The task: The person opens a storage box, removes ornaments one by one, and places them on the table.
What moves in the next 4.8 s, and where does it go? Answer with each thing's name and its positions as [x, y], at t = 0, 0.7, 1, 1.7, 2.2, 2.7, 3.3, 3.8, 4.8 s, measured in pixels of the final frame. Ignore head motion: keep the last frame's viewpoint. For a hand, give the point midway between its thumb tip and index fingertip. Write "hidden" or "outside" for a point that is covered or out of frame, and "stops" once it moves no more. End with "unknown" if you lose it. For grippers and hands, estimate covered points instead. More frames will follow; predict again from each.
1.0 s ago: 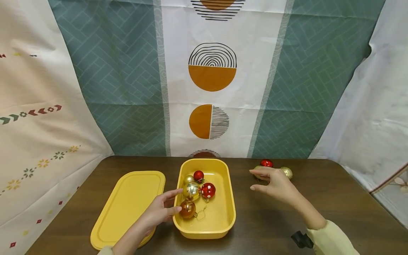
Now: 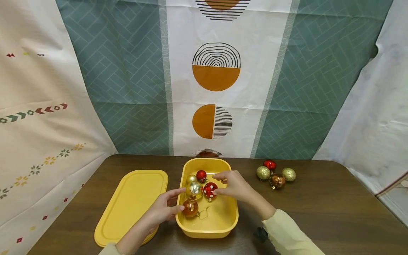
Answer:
red ornament with white dots: [210, 190] [211, 190] [211, 190] [211, 190] [211, 190] [219, 188] [232, 183] [237, 184] [277, 186]
right hand: [211, 185] [208, 187] [208, 189] [207, 190] [208, 190] [217, 188] [232, 182] [236, 182] [278, 186]

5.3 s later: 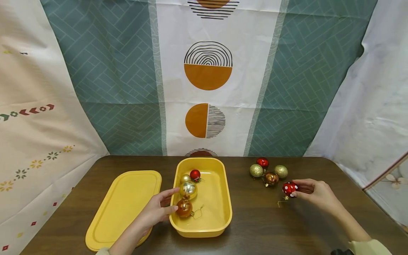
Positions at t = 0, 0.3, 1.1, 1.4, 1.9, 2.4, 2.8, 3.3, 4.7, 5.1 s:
right hand: [291, 188] [290, 187] [287, 183] [287, 183] [288, 183] [276, 180] [254, 182] [222, 187] [183, 207] [182, 207]

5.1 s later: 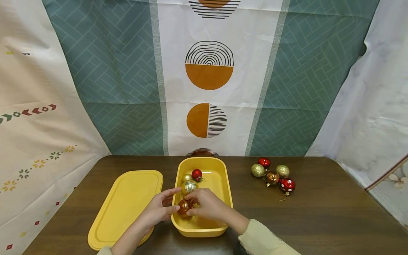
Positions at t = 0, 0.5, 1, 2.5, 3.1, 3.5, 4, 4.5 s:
large copper ornament: [185, 208] [186, 208] [187, 207] [256, 184] [277, 190] [278, 194] stops
right hand: [183, 207] [183, 208] [185, 208] [257, 184] [277, 190] [278, 192] stops

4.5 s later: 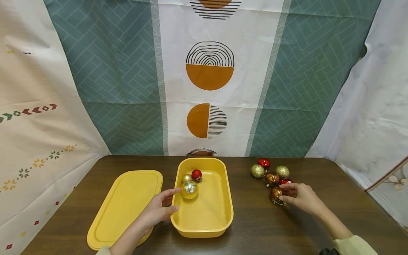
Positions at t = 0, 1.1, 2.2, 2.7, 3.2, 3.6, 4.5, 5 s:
large shiny gold ornament: [189, 190] [189, 190] [189, 190] [189, 188] [189, 189] [189, 189] [199, 187] [221, 188]
right hand: [278, 194] [246, 181] [195, 187] [188, 188] [188, 188] [188, 188] [198, 188] [222, 189]

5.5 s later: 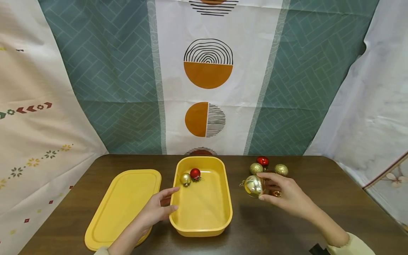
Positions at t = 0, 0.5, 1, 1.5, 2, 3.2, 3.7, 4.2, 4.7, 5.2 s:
large shiny gold ornament: [254, 186] [281, 189] [299, 194] [298, 198] stops
right hand: [256, 189] [285, 192] [302, 197] [301, 201] [298, 202] [292, 190] [263, 181] [230, 177] [204, 175] [193, 175]

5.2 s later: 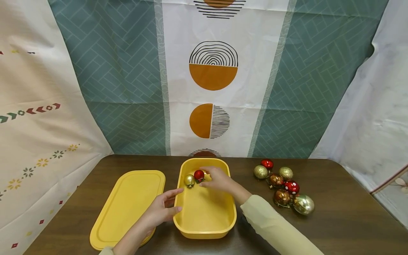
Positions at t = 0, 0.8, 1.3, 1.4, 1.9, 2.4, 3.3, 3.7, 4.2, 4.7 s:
small matte red ornament: [199, 175] [199, 176] [200, 179] [200, 179] [201, 179] [206, 181] [255, 192] [275, 201] [288, 213] [287, 218]
right hand: [197, 177] [197, 177] [197, 179] [197, 179] [199, 179] [205, 183] [253, 195] [274, 203] [289, 216] [287, 219]

